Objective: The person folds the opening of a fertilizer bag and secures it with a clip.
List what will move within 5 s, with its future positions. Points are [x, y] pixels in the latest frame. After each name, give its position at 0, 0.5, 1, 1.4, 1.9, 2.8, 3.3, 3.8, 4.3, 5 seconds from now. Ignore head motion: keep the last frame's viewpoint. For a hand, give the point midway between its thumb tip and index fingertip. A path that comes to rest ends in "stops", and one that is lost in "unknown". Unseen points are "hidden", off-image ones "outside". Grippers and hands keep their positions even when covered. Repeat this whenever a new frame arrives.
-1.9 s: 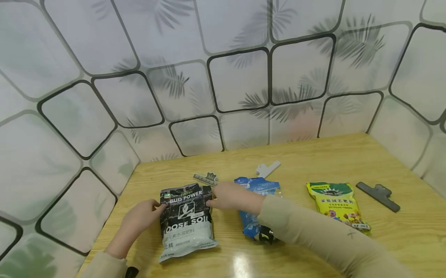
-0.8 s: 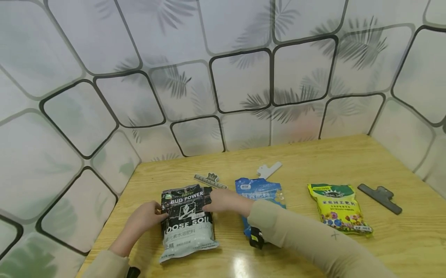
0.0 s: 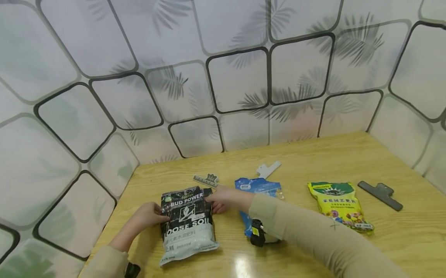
black and grey Bud Power fertilizer bag: [188, 225] [188, 225] [187, 224] [187, 223] [186, 221] [185, 219] [185, 216] [185, 213] [184, 209] [183, 205]
left hand: [165, 218] [163, 215] [160, 213] [159, 210] [157, 209] [156, 206] [156, 202] [157, 199] [156, 195] [155, 192]
right hand: [209, 202] [208, 202] [209, 202] [209, 201] [208, 200] [208, 197] [208, 195] [208, 192] [208, 187] [208, 185]

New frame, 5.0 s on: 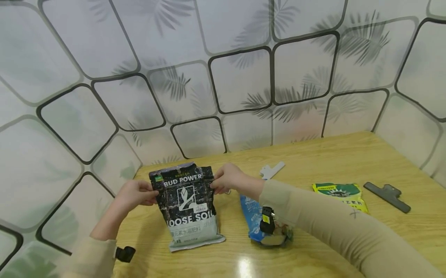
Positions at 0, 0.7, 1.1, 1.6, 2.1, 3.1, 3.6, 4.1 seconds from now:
black and grey Bud Power fertilizer bag: [186, 206] [184, 201] [183, 199] [183, 193] stops
left hand: [157, 193] [156, 191] [153, 190] [153, 187] stops
right hand: [210, 186] [210, 180] [209, 179] [209, 175] [209, 173] [207, 176] [208, 175] [207, 171]

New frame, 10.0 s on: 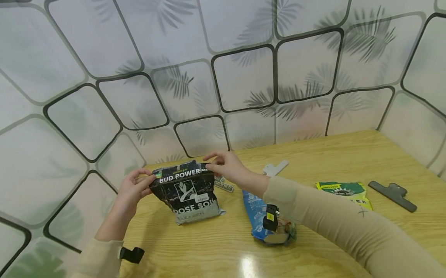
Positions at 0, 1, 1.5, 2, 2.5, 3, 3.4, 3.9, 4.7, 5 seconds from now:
left hand: [155, 174] [157, 176] [157, 177] [160, 179] [161, 181] [160, 184] [160, 184] [160, 184] [160, 183] [165, 184]
right hand: [205, 163] [205, 166] [205, 168] [206, 169] [206, 169] [206, 169] [206, 170] [206, 170] stops

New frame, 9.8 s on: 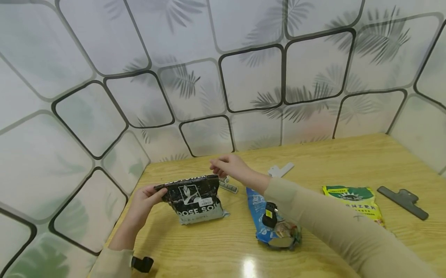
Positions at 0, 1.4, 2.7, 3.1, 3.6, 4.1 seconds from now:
right hand: [210, 165] [220, 165] [223, 171] [224, 173] stops

